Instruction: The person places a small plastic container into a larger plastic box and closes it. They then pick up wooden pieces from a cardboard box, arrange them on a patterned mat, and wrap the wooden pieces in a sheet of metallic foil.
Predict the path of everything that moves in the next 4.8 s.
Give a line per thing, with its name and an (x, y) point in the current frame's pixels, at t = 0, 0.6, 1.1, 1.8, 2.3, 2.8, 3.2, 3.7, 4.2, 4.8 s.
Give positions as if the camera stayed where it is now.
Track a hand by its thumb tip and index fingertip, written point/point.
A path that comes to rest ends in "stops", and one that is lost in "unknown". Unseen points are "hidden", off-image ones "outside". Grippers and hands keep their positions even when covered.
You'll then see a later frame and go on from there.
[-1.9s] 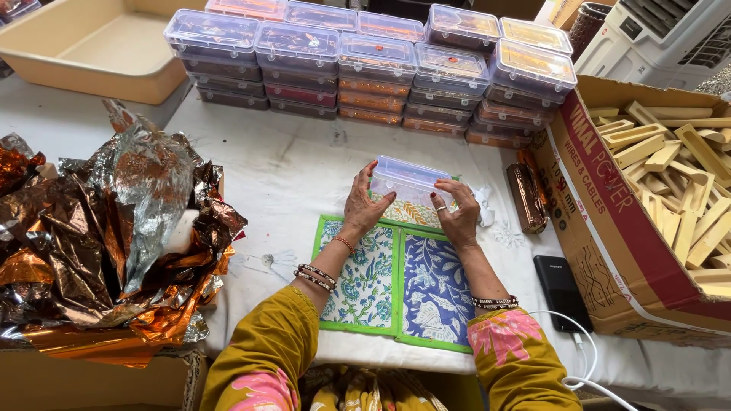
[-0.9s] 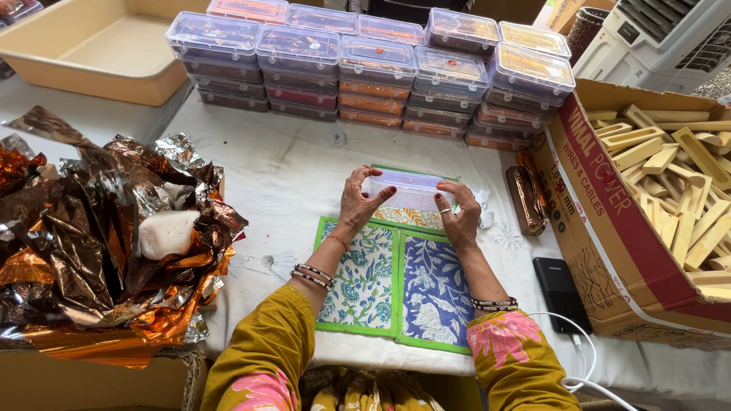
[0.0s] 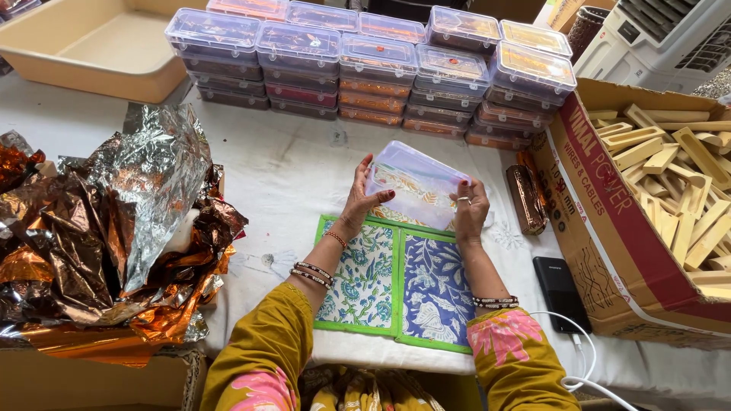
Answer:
clear plastic hinged box: (416, 186) (419, 206) (400, 193) (398, 195) (401, 195) stops
bronze foil-wrapped bar: (524, 199) (524, 199) (521, 186) (519, 194) (521, 197) (414, 199) (403, 215) (400, 219) (399, 220) (406, 222)
left hand: (393, 194)/(370, 154) (389, 199)/(391, 172) (371, 191)/(362, 164) (371, 191)/(364, 169) (369, 192)/(363, 167) (369, 189)/(364, 164) (370, 190)/(364, 164) (370, 191)/(365, 165) (369, 190)/(363, 165) (367, 182)/(359, 164)
right hand: (462, 181)/(457, 178) (476, 181)/(460, 185) (514, 184)/(520, 177) (518, 213)/(528, 206) (524, 215)/(533, 208) (461, 197)/(452, 191) (438, 204)/(430, 203) (431, 210)/(431, 210) (425, 217)/(421, 212) (501, 204)/(505, 199)

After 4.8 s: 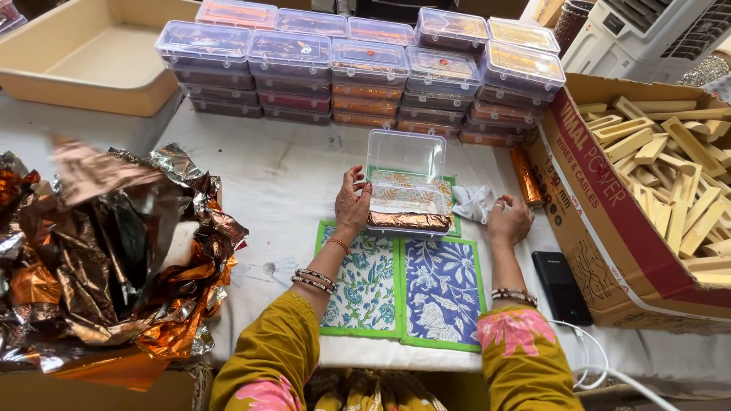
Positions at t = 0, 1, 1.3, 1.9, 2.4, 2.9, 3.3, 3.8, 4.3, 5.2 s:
orange foil-wrapped bar: (525, 176) (522, 165) (521, 167) (505, 167) (507, 169) (511, 172) (487, 163) (424, 200) (419, 199) (415, 203)
left hand: (369, 184)/(360, 166) (373, 187)/(361, 167) (372, 187)/(361, 167) (373, 187)/(361, 167) (373, 188)/(362, 168) (373, 189)/(360, 169) (372, 187)/(361, 169) (396, 203)/(383, 163) (393, 199)/(393, 184) (394, 213)/(388, 190)
right hand: (501, 200)/(505, 195) (516, 196)/(532, 181) (521, 201)/(531, 184) (513, 189)/(519, 180) (510, 187)/(520, 186) (512, 192)/(523, 190) (507, 183)/(505, 182) (463, 205)/(453, 203) (456, 202)/(447, 197) (447, 206)/(443, 194)

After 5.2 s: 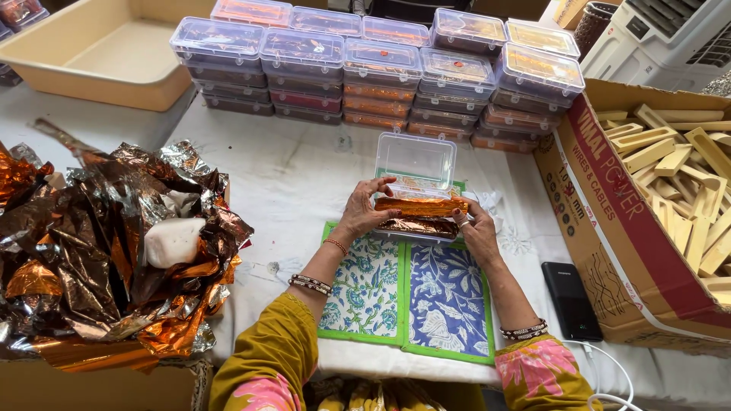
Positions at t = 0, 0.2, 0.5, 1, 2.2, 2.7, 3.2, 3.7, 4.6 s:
clear plastic hinged box: (416, 196) (416, 196) (416, 196) (416, 196) (416, 196) (416, 196) (414, 200) (413, 202) (418, 214)
left hand: (400, 216)/(395, 192) (399, 214)/(398, 184) (403, 216)/(393, 178) (400, 214)/(396, 203) (395, 210)/(392, 202) (394, 206)/(390, 189) (375, 176)/(365, 161) (373, 177)/(367, 162) (373, 178)/(380, 188)
right hand: (454, 210)/(451, 198) (456, 207)/(452, 198) (456, 206)/(452, 197) (454, 208)/(455, 199) (445, 211)/(450, 200) (445, 214)/(448, 208) (470, 199)/(459, 200) (449, 210)/(455, 211) (491, 208)/(474, 182)

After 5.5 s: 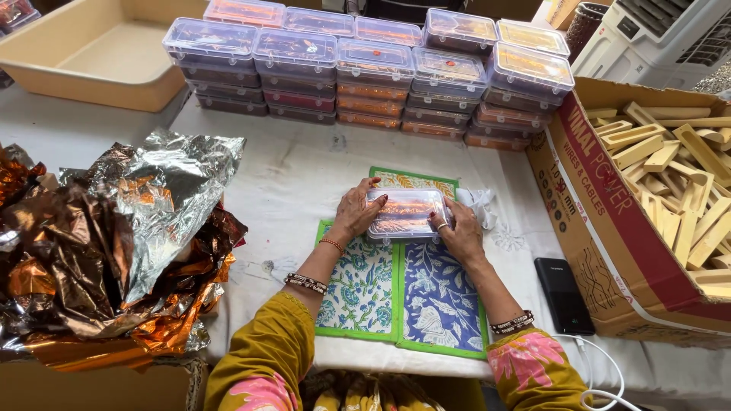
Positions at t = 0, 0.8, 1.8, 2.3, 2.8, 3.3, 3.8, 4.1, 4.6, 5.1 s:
clear plastic hinged box: (405, 213) (405, 211) (416, 182) (398, 127) (428, 50) (442, 50) (461, 53) stops
left hand: (386, 197)/(378, 179) (377, 181)/(380, 176) (380, 186)/(373, 167) (364, 141)/(352, 127) (403, 45)/(389, 42) (431, 61)/(390, 43) (445, 94)/(429, 64) (418, 207)/(415, 180) (392, 230)/(388, 208) (393, 229)/(393, 211)
right hand: (433, 216)/(446, 198) (440, 210)/(452, 186) (471, 196)/(455, 189) (436, 202)/(423, 202) (432, 204)/(418, 209) (428, 203)/(415, 212) (428, 202)/(418, 211) (427, 208)/(420, 213) (421, 219)/(417, 218) (425, 305)/(419, 283)

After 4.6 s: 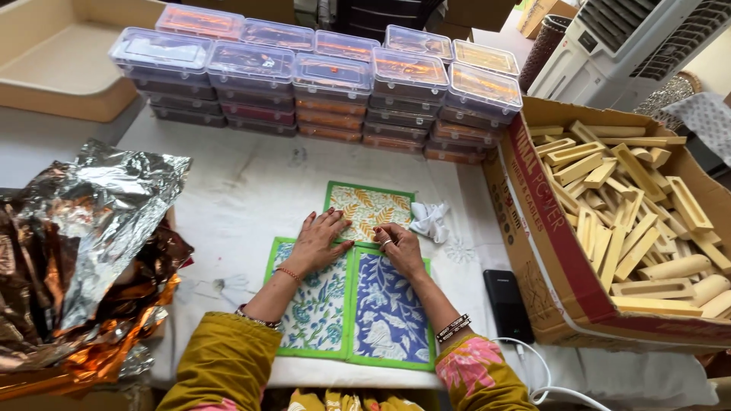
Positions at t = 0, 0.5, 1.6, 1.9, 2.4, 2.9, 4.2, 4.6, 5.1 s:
right hand: (378, 230)/(375, 229) (380, 315)/(375, 293) outside outside (616, 226)/(621, 214) (582, 219)/(580, 197) (596, 200)/(602, 198) (699, 171)/(714, 169) (662, 195)/(689, 194)

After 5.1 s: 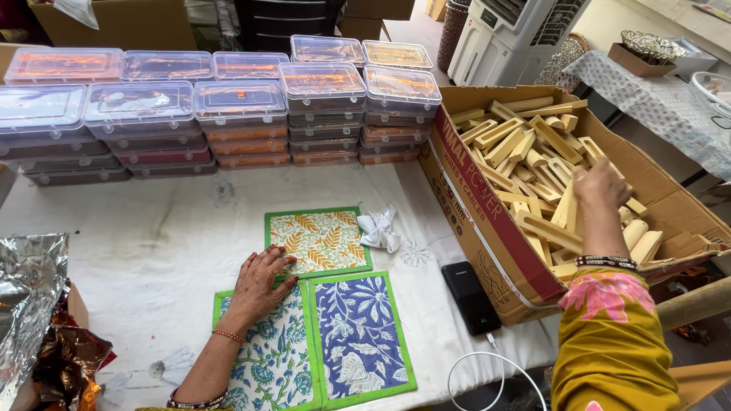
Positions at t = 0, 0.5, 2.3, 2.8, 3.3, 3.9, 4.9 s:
pair of grooved wooden pieces: hidden hidden (578, 125) hidden hidden (307, 281) (292, 233)
left hand: (295, 279)/(292, 259) (295, 279)/(293, 259) (299, 275)/(297, 256) (299, 276)/(297, 257) (298, 274)/(296, 255) (267, 240)/(275, 227) (271, 246)/(258, 223)
right hand: (577, 175)/(598, 169) (565, 211)/(579, 187) (568, 149)/(590, 144) unknown

